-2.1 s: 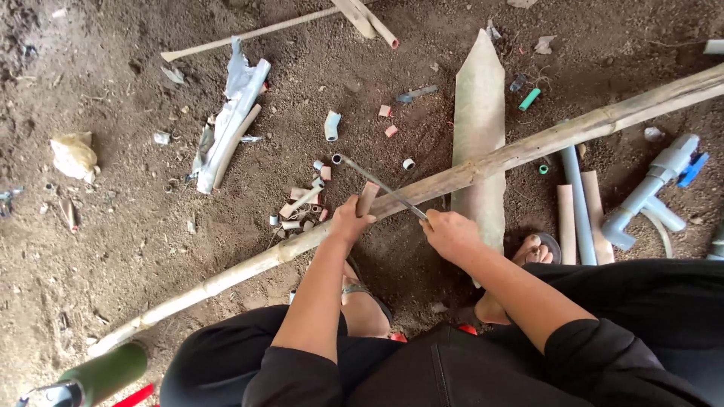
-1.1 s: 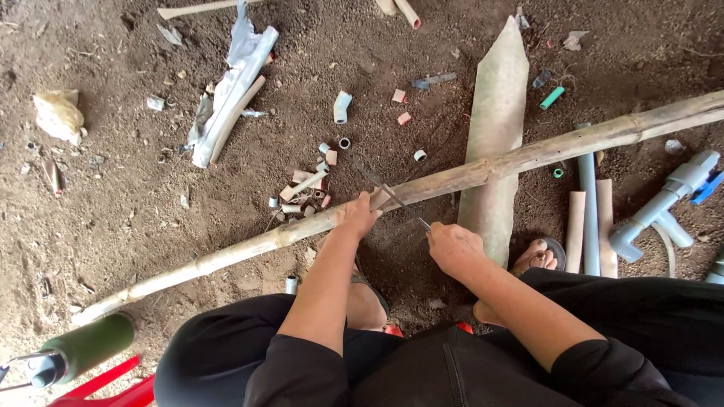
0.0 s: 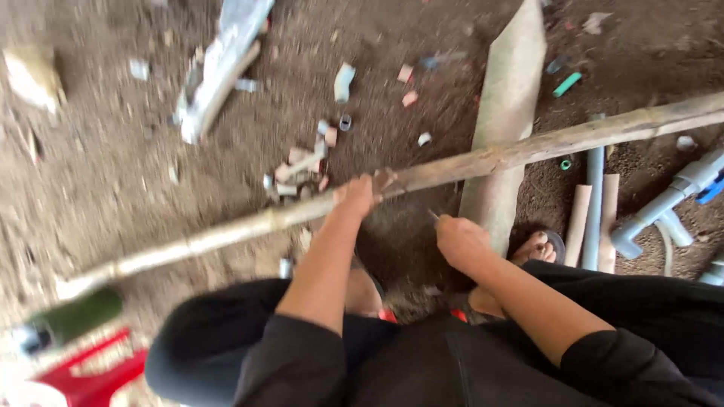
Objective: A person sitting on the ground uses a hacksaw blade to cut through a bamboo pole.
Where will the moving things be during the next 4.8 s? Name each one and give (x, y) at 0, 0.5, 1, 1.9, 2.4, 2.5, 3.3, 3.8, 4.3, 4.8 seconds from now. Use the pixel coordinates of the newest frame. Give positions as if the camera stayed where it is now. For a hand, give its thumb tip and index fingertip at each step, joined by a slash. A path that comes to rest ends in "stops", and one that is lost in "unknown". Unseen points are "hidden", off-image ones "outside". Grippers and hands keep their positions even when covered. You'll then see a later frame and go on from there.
hacksaw blade: (416, 201) (405, 196) (391, 156) (367, 172) (377, 184) (375, 187) (385, 199) (382, 194) (382, 194) (378, 188)
pinkish-beige pipe length: (360, 196) (362, 202) (355, 203) (353, 213) (352, 220) (354, 220) stops
left hand: (378, 202)/(366, 187) (384, 200)/(369, 193) (372, 200)/(364, 190) (374, 206)/(356, 198) (378, 211)/(365, 197) (379, 210)/(365, 197) (378, 209)/(368, 200) stops
right hand: (444, 233)/(445, 237) (439, 236)/(441, 240) (423, 202)/(430, 206) (409, 199)/(418, 209) (422, 216)/(433, 225) (422, 217)/(433, 227) (426, 225)/(436, 235) (418, 219)/(428, 230) (420, 219)/(430, 230) (415, 218)/(425, 226)

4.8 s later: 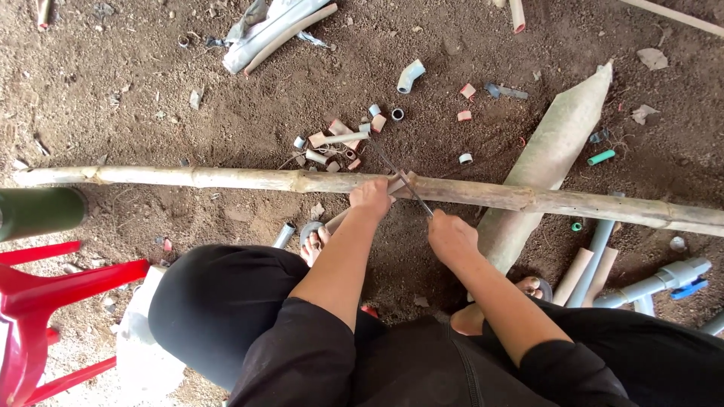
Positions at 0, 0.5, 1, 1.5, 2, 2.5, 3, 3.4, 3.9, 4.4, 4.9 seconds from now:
hacksaw blade: (404, 180) (408, 186) (409, 180) (418, 195) (407, 184) (394, 171) (410, 172) (401, 173) (399, 175) (397, 166) (408, 168)
left hand: (390, 197)/(384, 188) (393, 199)/(384, 192) (388, 196)/(377, 188) (391, 195)/(376, 188) (381, 193)/(376, 190) (383, 197)/(375, 191) (377, 188)/(377, 195) (374, 184)/(375, 194) (377, 188)/(375, 192) (378, 195)/(376, 197) (386, 188)/(382, 176)
right hand: (432, 220)/(438, 230) (447, 239)/(450, 247) (439, 222)/(448, 233) (443, 226)/(449, 239) (440, 224)/(446, 236) (424, 211)/(428, 219) (437, 216)/(444, 225) (435, 219)/(442, 229) (434, 222)/(441, 231) (413, 192)/(418, 202) (438, 219)/(446, 230)

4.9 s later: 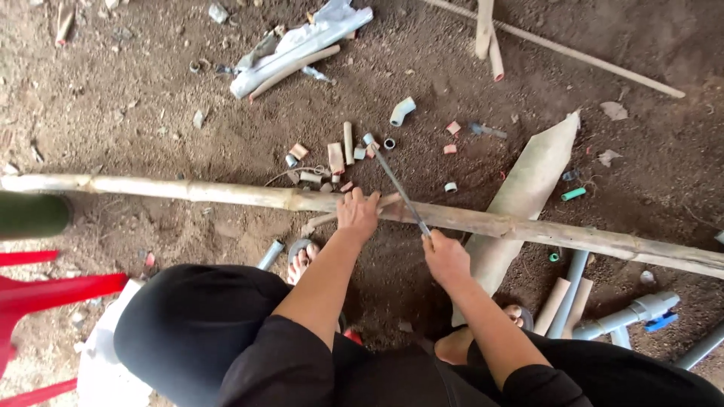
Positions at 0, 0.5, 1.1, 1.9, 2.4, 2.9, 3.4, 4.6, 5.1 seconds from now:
hacksaw blade: (399, 189) (397, 197) (399, 198) (405, 203) (404, 194) (414, 196) (408, 200) (401, 198) (409, 198)
left hand: (378, 208)/(374, 197) (382, 214)/(375, 205) (384, 211)/(372, 206) (396, 208)/(386, 198) (395, 202)/(388, 191) (399, 203)/(392, 197) (392, 211)/(383, 199) (385, 219)/(375, 217) (381, 214)/(368, 211)
right hand: (427, 239)/(435, 250) (427, 244)/(432, 253) (428, 239)/(432, 248) (434, 233)/(439, 248) (435, 232)/(440, 247) (438, 233)/(442, 246) (436, 238)/(441, 252) (419, 226)/(417, 235) (431, 239)/(439, 248)

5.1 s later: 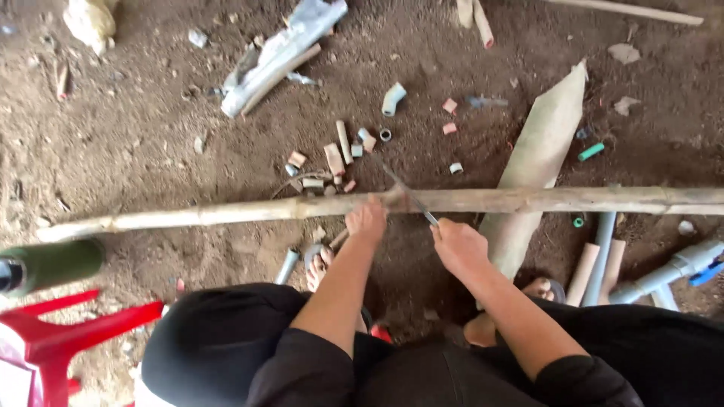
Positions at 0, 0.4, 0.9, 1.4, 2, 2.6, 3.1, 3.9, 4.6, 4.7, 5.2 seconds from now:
hacksaw blade: (408, 194) (403, 200) (409, 210) (400, 182) (406, 209) (401, 192) (410, 213) (392, 183) (407, 214) (407, 213) (389, 188)
left hand: (387, 214)/(374, 212) (385, 217)/(375, 218) (377, 222)/(371, 221) (375, 220)/(371, 217) (376, 221)/(374, 223) (377, 222)/(375, 217) (378, 219)/(376, 222) (373, 221)/(372, 222) (378, 218)/(377, 222) (380, 217)/(377, 222) (375, 224)/(375, 227)
right hand: (436, 232)/(446, 241) (437, 231)/(445, 245) (436, 234)/(443, 251) (435, 227)/(439, 240) (448, 254)/(453, 264) (431, 234)/(443, 242) (447, 259)/(456, 267) (424, 228)/(435, 238) (452, 264)/(460, 273) (449, 264)/(459, 273) (413, 222)/(422, 231)

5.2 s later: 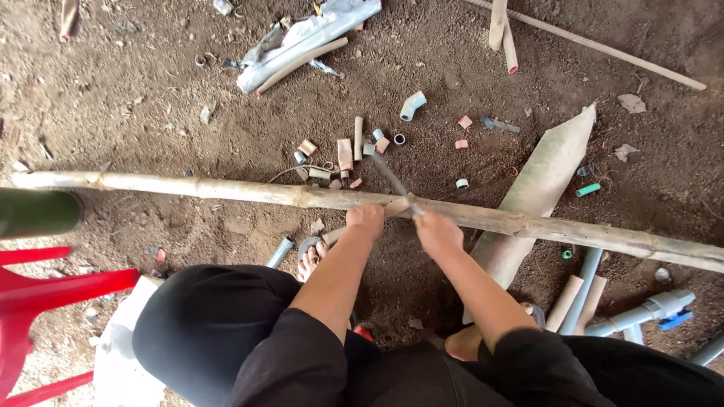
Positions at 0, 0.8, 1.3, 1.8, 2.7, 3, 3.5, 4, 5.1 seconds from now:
hacksaw blade: (396, 183) (405, 205) (393, 193) (408, 196) (403, 205) (402, 203) (396, 146) (399, 203) (412, 218)
left hand: (373, 217)/(371, 220) (372, 213)/(370, 218) (372, 213)/(369, 214) (370, 211)/(369, 216) (370, 212)/(368, 217) (371, 213)/(369, 216) (368, 211)/(366, 206) (367, 211)/(365, 217) (369, 212)/(364, 213)
right hand: (415, 220)/(421, 231) (436, 250)/(446, 260) (418, 228)/(423, 235) (436, 246)/(447, 259) (435, 251)/(445, 260) (432, 247)/(440, 257) (419, 208)/(426, 221) (431, 250)/(441, 259) (439, 255)/(441, 265)

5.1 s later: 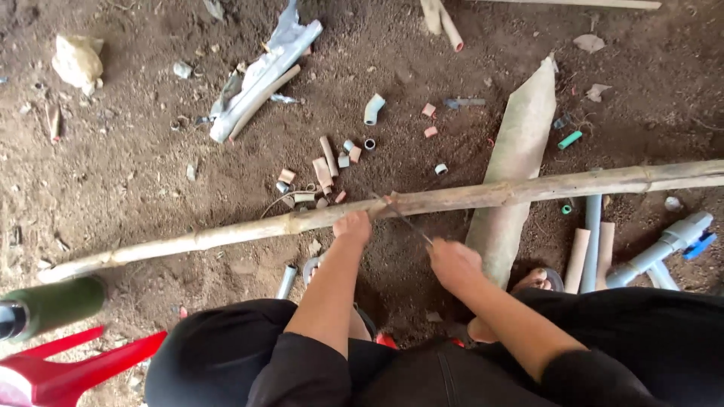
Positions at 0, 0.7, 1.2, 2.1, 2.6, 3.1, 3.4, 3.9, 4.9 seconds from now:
hacksaw blade: (402, 217) (387, 203) (417, 218) (402, 211) (388, 198) (392, 201) (399, 209) (395, 201) (397, 209)
left hand: (364, 220)/(360, 222) (370, 219)/(365, 217) (379, 214)/(366, 211) (384, 223)/(372, 220) (376, 220)/(367, 217) (378, 219)/(371, 216) (381, 219)/(372, 212) (379, 226)/(368, 225) (378, 222)/(369, 218)
right hand: (436, 247)/(441, 257) (431, 244)/(435, 249) (449, 242)/(455, 254) (441, 242)/(442, 257) (429, 236)/(432, 250) (417, 223)/(420, 236) (425, 240)/(428, 249) (437, 238)/(439, 252) (437, 241)/(443, 254)

